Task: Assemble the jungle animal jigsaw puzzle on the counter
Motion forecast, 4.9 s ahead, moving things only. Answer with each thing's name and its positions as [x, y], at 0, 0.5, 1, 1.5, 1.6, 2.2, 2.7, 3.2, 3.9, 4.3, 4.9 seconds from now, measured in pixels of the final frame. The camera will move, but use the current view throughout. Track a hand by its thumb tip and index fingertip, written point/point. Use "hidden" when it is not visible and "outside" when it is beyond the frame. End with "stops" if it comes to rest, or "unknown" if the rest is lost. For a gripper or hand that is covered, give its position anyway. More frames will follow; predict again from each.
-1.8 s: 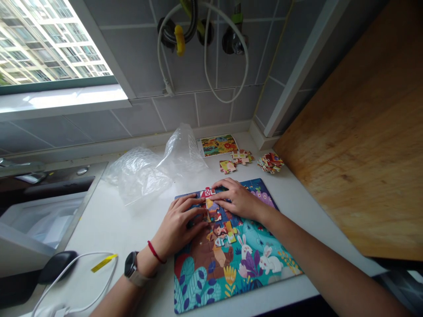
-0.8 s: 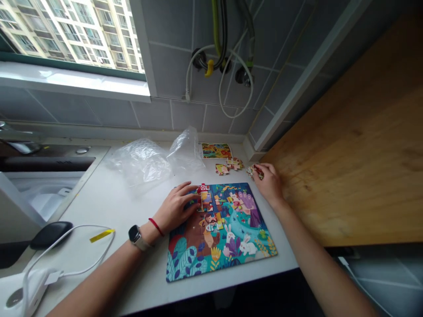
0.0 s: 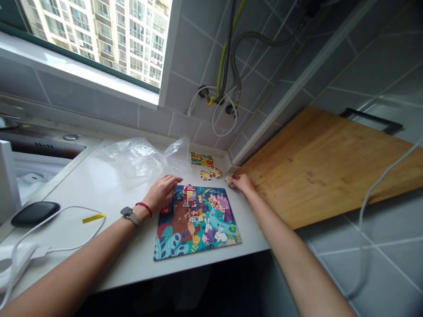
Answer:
red barn puzzle piece: [190, 195] [192, 193] [191, 193] [190, 192] [190, 192] [190, 193] [188, 199] [176, 206] [179, 206] [180, 206] hidden
red, yellow and blue puzzle piece: [198, 217] [198, 217] [198, 217] [198, 217] [198, 217] [207, 222] [218, 211] stops
orange and brown puzzle piece: [231, 180] [198, 199] [196, 200] [196, 200] [196, 200] [198, 201] [193, 206] [183, 212] [186, 210] [189, 209] hidden
red and pink patterned puzzle piece: [192, 216] [192, 216] [192, 216] [192, 216] [192, 216] [203, 220] [216, 202] stops
left hand: [176, 183]/[183, 183] [183, 197]/[190, 197] [186, 204]/[189, 203] [186, 203]/[188, 202] [186, 202]/[187, 203] [188, 208]/[193, 201] [181, 212]/[185, 208] [170, 223]/[174, 214] [175, 219]/[177, 210] [179, 218]/[179, 204] [234, 191]/[236, 184]
right hand: [232, 179]/[235, 181] [204, 206]/[197, 201] [203, 207]/[196, 204] [204, 205]/[197, 199] [206, 205]/[200, 197] [204, 249]/[197, 230] [216, 232]/[214, 219] [218, 232]/[214, 220] [220, 233]/[215, 224] [225, 236]/[218, 232] [238, 232]/[231, 235]

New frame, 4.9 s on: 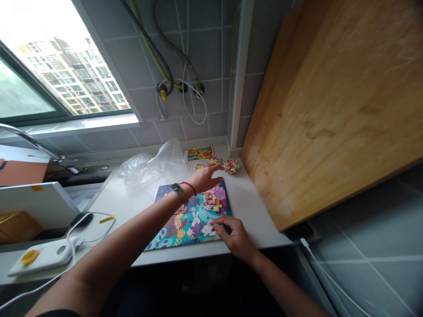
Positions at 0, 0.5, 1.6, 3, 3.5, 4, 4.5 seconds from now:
pink and green pig puzzle piece: hidden [231, 164] [153, 234] [152, 240] [161, 238] stops
left hand: [221, 178]/[224, 170] [230, 168]/[234, 164] [147, 247]/[145, 231] [132, 251]/[141, 245] [131, 250]/[140, 245] [151, 187]/[159, 182] [153, 187]/[160, 185]
right hand: [214, 225]/[210, 228] [213, 225]/[208, 227] [206, 231]/[200, 230] [155, 253]/[149, 240] [166, 246]/[158, 245] [180, 229]/[175, 220] [227, 173]/[226, 163]

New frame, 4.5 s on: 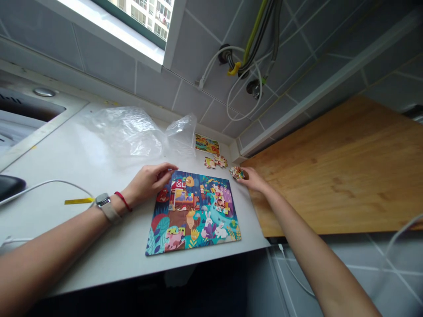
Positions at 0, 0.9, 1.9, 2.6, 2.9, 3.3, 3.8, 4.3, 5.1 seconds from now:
brown and pink corner puzzle piece: hidden hidden [211, 166] [158, 241] stops
yellow multicolored puzzle piece: [237, 173] [216, 160] hidden [220, 161] stops
left hand: [172, 172]/[176, 171] [173, 173]/[176, 174] [173, 173]/[177, 173] [173, 177]/[178, 177] [178, 222]/[195, 185] [169, 234]/[194, 184] [169, 234]/[194, 185] [170, 232]/[194, 184] [170, 231]/[194, 187]
right hand: [238, 179]/[238, 168] [218, 170]/[215, 159] [212, 171]/[215, 167] [167, 252]/[166, 227] [179, 248]/[174, 238] [185, 244]/[179, 239] [175, 249]/[169, 239] [176, 249]/[169, 241] [177, 246]/[168, 241]

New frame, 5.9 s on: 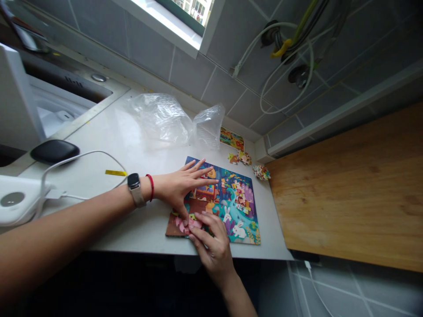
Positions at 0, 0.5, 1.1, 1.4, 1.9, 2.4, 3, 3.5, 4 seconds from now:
left hand: [188, 220]/[217, 182] [188, 220]/[217, 183] [188, 220]/[217, 184] [203, 201]/[215, 181] [202, 169]/[202, 170] [201, 165]/[201, 168] [198, 161]/[201, 162] [202, 171]/[205, 163] [188, 205]/[209, 158]
right hand: [195, 235]/[188, 229] [192, 237]/[186, 229] [192, 237]/[187, 229] [192, 236]/[187, 230] [243, 167]/[243, 162] unknown

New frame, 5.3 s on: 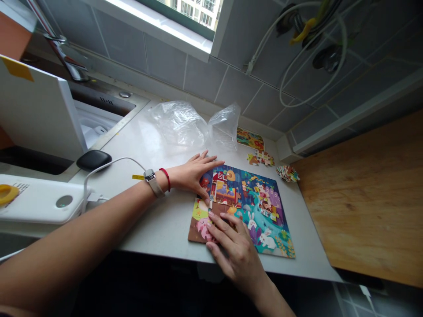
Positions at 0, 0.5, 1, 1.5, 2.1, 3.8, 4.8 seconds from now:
left hand: [208, 202]/[224, 162] [219, 184]/[223, 165] [216, 160]/[216, 163] [217, 164]/[213, 167] [213, 160]/[211, 163] [212, 164]/[213, 148] [213, 164]/[214, 147]
right hand: [213, 241]/[206, 225] [212, 243]/[208, 224] [236, 225]/[229, 219] [235, 224]/[227, 226] [234, 221]/[227, 227] [259, 160]/[263, 154] [293, 151]/[285, 130]

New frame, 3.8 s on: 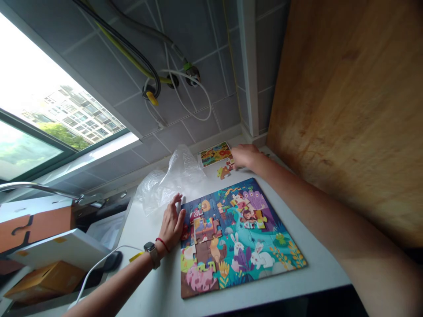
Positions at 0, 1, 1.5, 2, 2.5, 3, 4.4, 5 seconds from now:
dark red and tan puzzle piece: hidden [217, 153] [212, 148] [216, 142] [210, 146] [203, 214] hidden [268, 222]
red and pink patterned puzzle piece: [242, 205] [242, 205] [242, 205] [242, 205] [242, 205] [242, 205] [240, 200] [230, 204]
right hand: [228, 169]/[230, 159] [218, 160]/[210, 143] [209, 142]/[216, 141] [211, 130]/[218, 132] [208, 138]/[211, 133] [207, 212]/[211, 207] [244, 205]/[232, 196] [226, 206]/[235, 199]

